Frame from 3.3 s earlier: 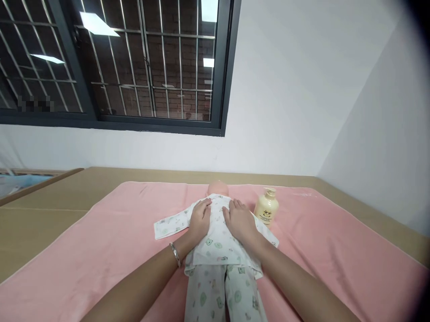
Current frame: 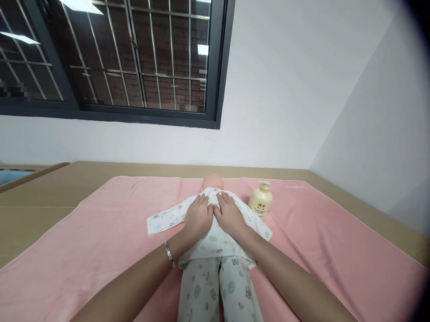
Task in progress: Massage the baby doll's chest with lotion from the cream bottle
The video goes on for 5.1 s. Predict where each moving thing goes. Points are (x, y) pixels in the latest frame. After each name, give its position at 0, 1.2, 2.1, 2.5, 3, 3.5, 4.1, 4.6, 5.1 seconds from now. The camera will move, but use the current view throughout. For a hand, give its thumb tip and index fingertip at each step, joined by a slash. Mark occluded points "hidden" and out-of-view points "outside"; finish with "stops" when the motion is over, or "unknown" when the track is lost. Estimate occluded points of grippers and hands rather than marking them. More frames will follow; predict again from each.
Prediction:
right hand: (215, 205)/(217, 194) (216, 210)/(213, 203) (217, 205)/(215, 192) (216, 208)/(212, 200) (216, 203)/(214, 192) (217, 204)/(215, 197) stops

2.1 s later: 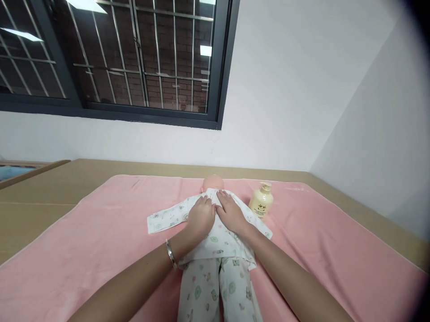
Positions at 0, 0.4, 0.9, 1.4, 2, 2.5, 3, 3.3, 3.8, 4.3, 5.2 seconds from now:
right hand: (218, 205)/(216, 192) (217, 208)/(213, 201) (217, 203)/(215, 193) (217, 204)/(216, 197) (217, 205)/(216, 195) (218, 205)/(216, 196) (218, 205)/(217, 198) (218, 205)/(216, 194) (216, 207)/(214, 206) (219, 202)/(215, 195) (217, 206)/(215, 200)

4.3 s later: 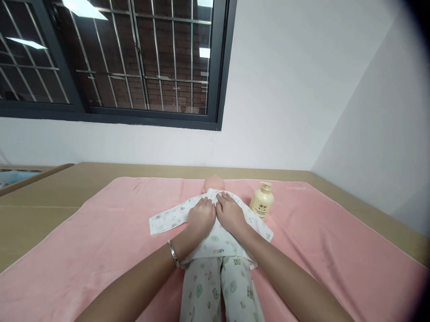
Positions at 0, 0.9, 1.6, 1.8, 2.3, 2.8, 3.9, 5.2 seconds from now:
left hand: (211, 206)/(212, 204) (211, 204)/(208, 196) (211, 207)/(214, 203) (211, 206)/(213, 200) (211, 204)/(211, 195) stops
right hand: (220, 203)/(215, 196) (218, 206)/(216, 200) (218, 205)/(214, 198) (218, 205)/(214, 199) (218, 207)/(214, 205) (218, 205)/(214, 195) (218, 208)/(214, 206) (217, 205)/(216, 195)

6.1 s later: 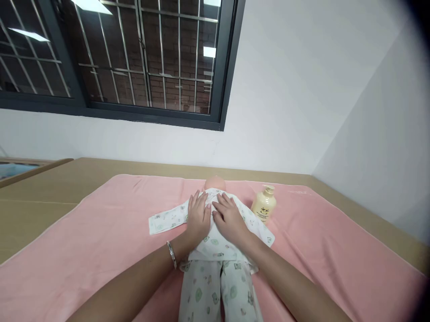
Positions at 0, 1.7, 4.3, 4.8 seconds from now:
left hand: (207, 204)/(209, 194) (242, 177)/(255, 180) unknown
right hand: (216, 211)/(211, 202) (262, 190)/(261, 188) (205, 252)/(192, 232) unknown

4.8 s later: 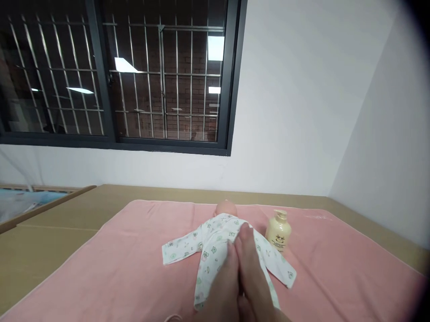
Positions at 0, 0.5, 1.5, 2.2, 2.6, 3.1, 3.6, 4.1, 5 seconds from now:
left hand: (234, 238)/(251, 224) (204, 204)/(213, 201) (219, 222)/(221, 218) (220, 226)/(223, 220) (224, 229)/(225, 221) (226, 228)/(227, 222) (229, 228)/(228, 226) (228, 229)/(226, 221) (228, 229)/(227, 230)

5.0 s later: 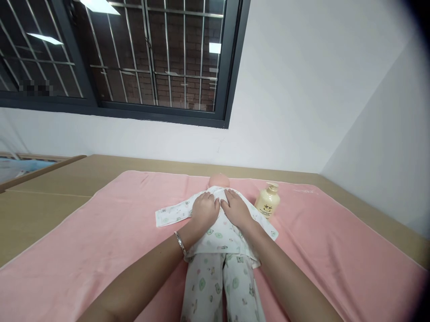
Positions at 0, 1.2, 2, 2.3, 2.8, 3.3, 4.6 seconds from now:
right hand: (222, 200)/(225, 190) (224, 198)/(222, 196) (223, 201)/(223, 200) (223, 200)/(223, 191) (223, 201)/(223, 191) (222, 203)/(224, 206) (222, 203)/(222, 199)

